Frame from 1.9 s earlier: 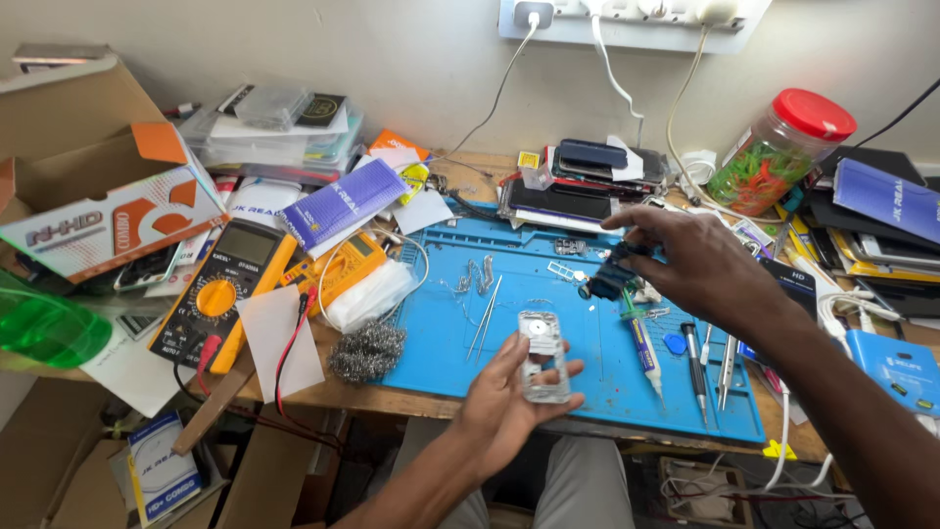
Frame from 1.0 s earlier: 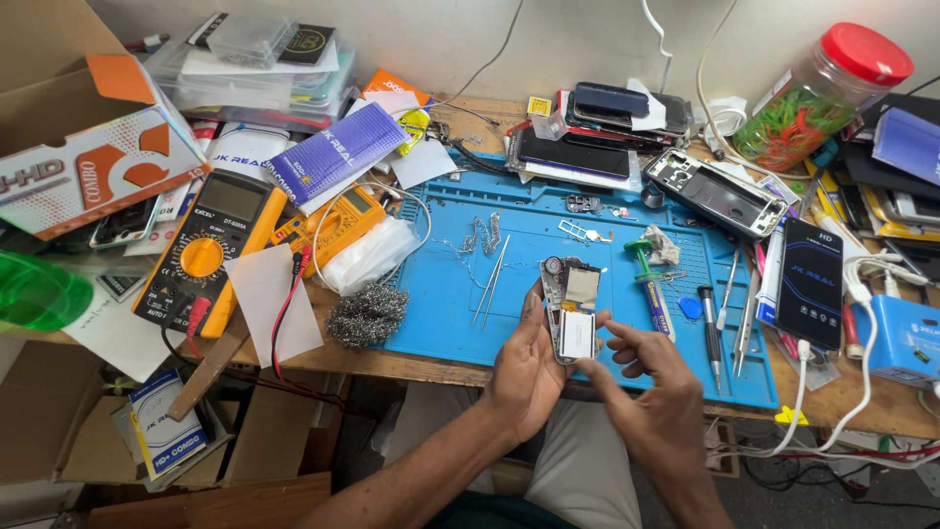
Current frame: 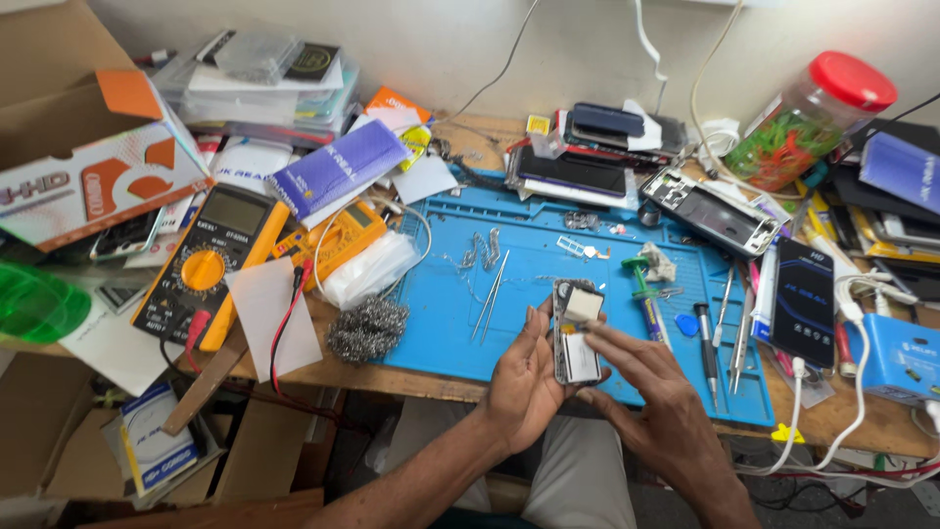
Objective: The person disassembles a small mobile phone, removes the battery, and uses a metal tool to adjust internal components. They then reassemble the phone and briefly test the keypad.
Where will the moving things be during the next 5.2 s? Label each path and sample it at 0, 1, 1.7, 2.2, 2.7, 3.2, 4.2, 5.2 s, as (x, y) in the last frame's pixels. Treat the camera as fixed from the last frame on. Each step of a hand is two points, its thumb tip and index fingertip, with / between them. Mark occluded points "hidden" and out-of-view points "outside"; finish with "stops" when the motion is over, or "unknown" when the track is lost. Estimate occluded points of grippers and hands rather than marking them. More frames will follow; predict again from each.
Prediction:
blue phone circuit board with screen: (580, 332) (587, 363) (586, 365) (590, 360) (591, 364) (592, 370) (593, 369) (580, 363)
left hand: (527, 308)/(575, 295) (538, 309)/(584, 297) (548, 319)/(581, 293) (554, 325)/(576, 294) (553, 324)/(578, 293) (556, 324)/(586, 296) (557, 324)/(584, 295) (546, 324)/(568, 291)
right hand: (582, 400)/(586, 337) (614, 345)/(606, 302) (575, 305)/(584, 286) (592, 305)/(584, 284) (596, 310)/(587, 286) (605, 320)/(593, 294) (596, 317)/(589, 302) (615, 284)/(605, 264)

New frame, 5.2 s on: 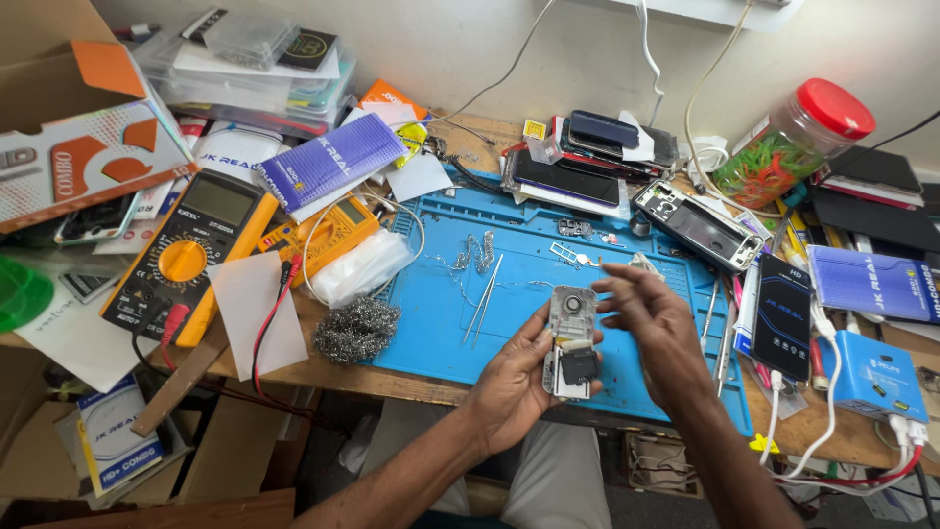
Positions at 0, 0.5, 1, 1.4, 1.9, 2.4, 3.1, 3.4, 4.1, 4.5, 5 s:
translucent grey phone housing: (570, 339) (573, 338) (566, 332) (565, 334) (561, 333) (562, 332) (575, 343) (578, 340) (574, 336) (589, 328) (586, 327)
blue phone circuit board with screen: (576, 369) (573, 369) (570, 336) (570, 338) (572, 337) (572, 331) (578, 345) (581, 340) (571, 339) (587, 332) (584, 329)
left hand: (543, 328)/(566, 295) (546, 330)/(567, 294) (539, 322)/(561, 289) (541, 324)/(560, 289) (546, 330)/(560, 289) (551, 334)/(561, 289) (554, 335)/(569, 299) (555, 327)/(578, 297) (549, 324)/(574, 299) (564, 344)/(578, 325) (562, 342)/(575, 329)
right hand: (614, 290)/(604, 270) (598, 381)/(586, 352) (588, 373)/(596, 355) (586, 378)/(610, 327) (564, 387)/(604, 327) (562, 377)/(608, 326) (589, 353)/(613, 307) (582, 392)/(576, 339) (595, 366)/(590, 345) (591, 360)/(579, 346) (579, 365)/(573, 353)

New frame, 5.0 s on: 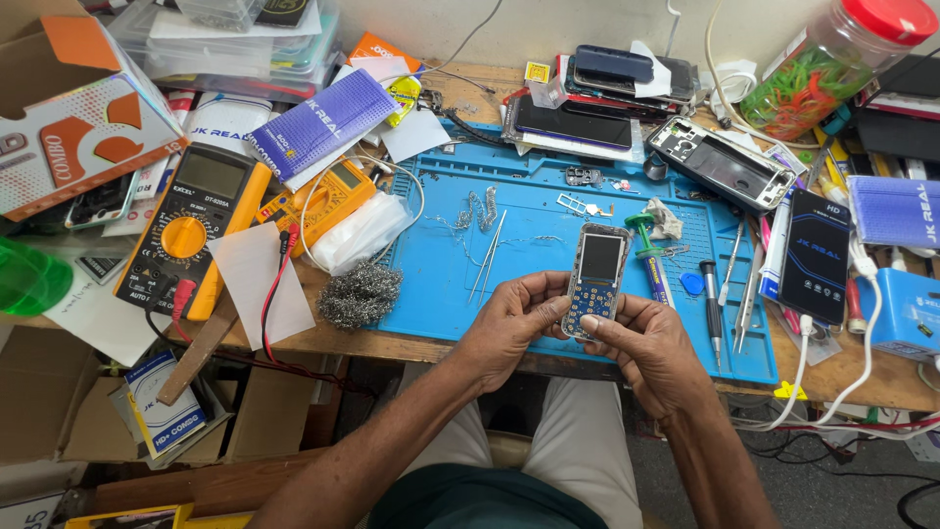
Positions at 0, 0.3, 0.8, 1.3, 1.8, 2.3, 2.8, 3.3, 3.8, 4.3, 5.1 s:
translucent grey phone housing: (596, 282) (597, 281) (590, 291) (591, 291) (587, 291) (585, 287) (581, 284) (575, 281) (570, 276) (575, 279) (577, 284)
blue phone circuit board with screen: (595, 285) (597, 286) (590, 295) (585, 295) (584, 294) (583, 290) (581, 287) (578, 284) (569, 281) (575, 282) (575, 288)
left hand: (570, 299)/(585, 285) (572, 306)/(584, 283) (576, 316)/(586, 298) (573, 313)/(581, 301) (571, 313)/(581, 299) (570, 310)/(578, 293) (569, 309)/(573, 294) (566, 306)/(570, 294) (560, 300)/(567, 292) (560, 301)/(572, 288) (568, 309)/(573, 299)
right hand: (590, 322)/(585, 310) (587, 326)/(582, 311) (592, 326)/(585, 314) (621, 312)/(626, 277) (619, 309)/(614, 291) (620, 302)/(611, 280) (612, 303)/(609, 281) (607, 314)/(620, 280) (605, 306)/(603, 286) (589, 324)/(579, 300) (577, 324)/(577, 317)

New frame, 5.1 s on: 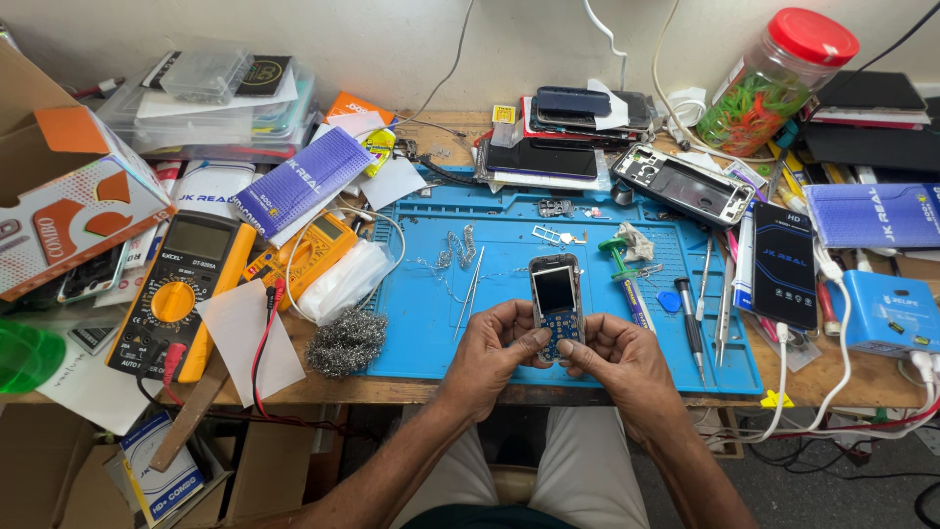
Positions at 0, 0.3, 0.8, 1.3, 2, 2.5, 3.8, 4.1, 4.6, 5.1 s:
right hand: (562, 346)/(563, 339) (572, 341)/(563, 331) (569, 345)/(562, 337) (563, 343)/(559, 335) (578, 336)/(567, 330) (569, 343)/(563, 337) (563, 350)/(567, 314) (582, 332)/(579, 326) (581, 342)/(584, 341) (579, 327)/(575, 327)

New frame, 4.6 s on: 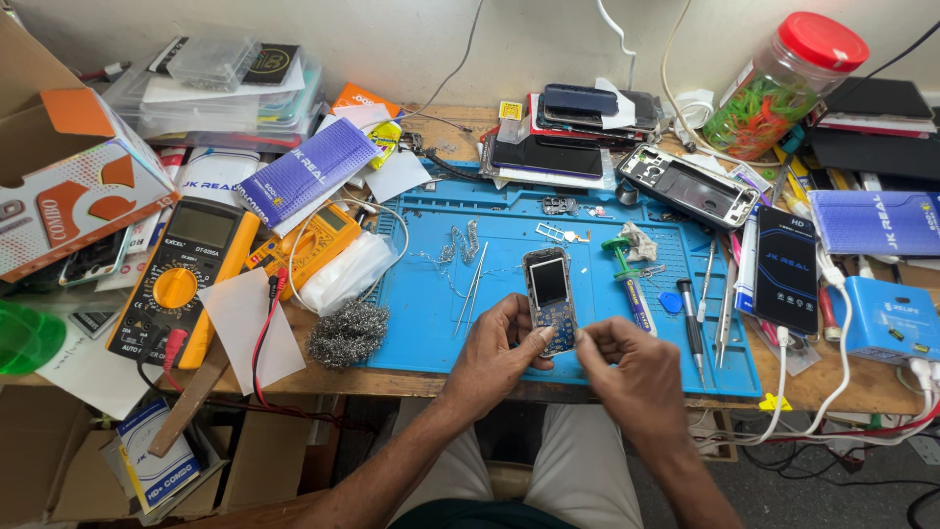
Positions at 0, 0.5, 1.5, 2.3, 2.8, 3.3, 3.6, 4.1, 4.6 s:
translucent grey phone housing: (549, 301) (552, 304) (552, 305) (541, 303) (487, 308) (416, 303) (476, 301) (509, 299) (508, 301)
blue phone circuit board with screen: (552, 306) (554, 307) (554, 308) (541, 306) (488, 309) (416, 306) (475, 304) (509, 302) (508, 304)
long metal tweezers: (473, 285) (473, 285) (473, 285) (473, 285) (473, 285) (466, 289) (581, 295) (605, 316) (589, 323)
left hand: (552, 327)/(551, 323) (552, 330)/(554, 323) (553, 331)/(555, 323) (543, 330)/(542, 302) (490, 333)/(490, 300) (417, 324)/(416, 296) (485, 319)/(483, 292) (519, 314)/(512, 292) (516, 314)/(507, 291)
right hand: (581, 337)/(584, 335) (578, 322)/(574, 322) (577, 326)/(575, 322) (684, 287)/(683, 271) (544, 292)/(544, 283) (473, 292)/(474, 256) (574, 317)/(580, 270) (561, 317)/(560, 309) (544, 322)/(546, 313)

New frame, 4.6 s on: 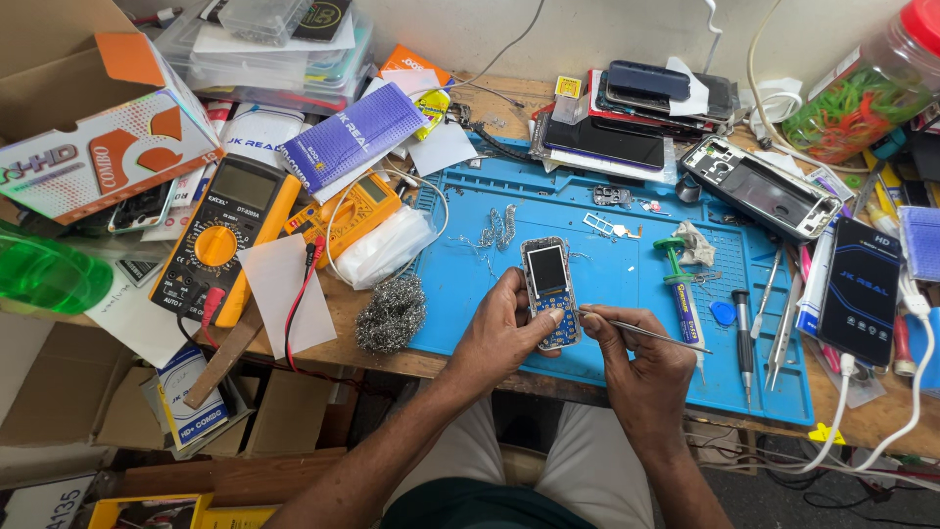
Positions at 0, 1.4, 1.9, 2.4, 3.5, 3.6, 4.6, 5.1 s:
long metal tweezers: (646, 332) (651, 344) (656, 340) (621, 375) (614, 396) (631, 399) (655, 335) (655, 340)
right hand: (590, 321)/(593, 311) (594, 324)/(599, 318) (596, 321)/(600, 317) (576, 333)/(589, 327) (571, 339)/(582, 337) (576, 340)/(587, 336) (588, 313)/(600, 310) (589, 312)/(598, 309)

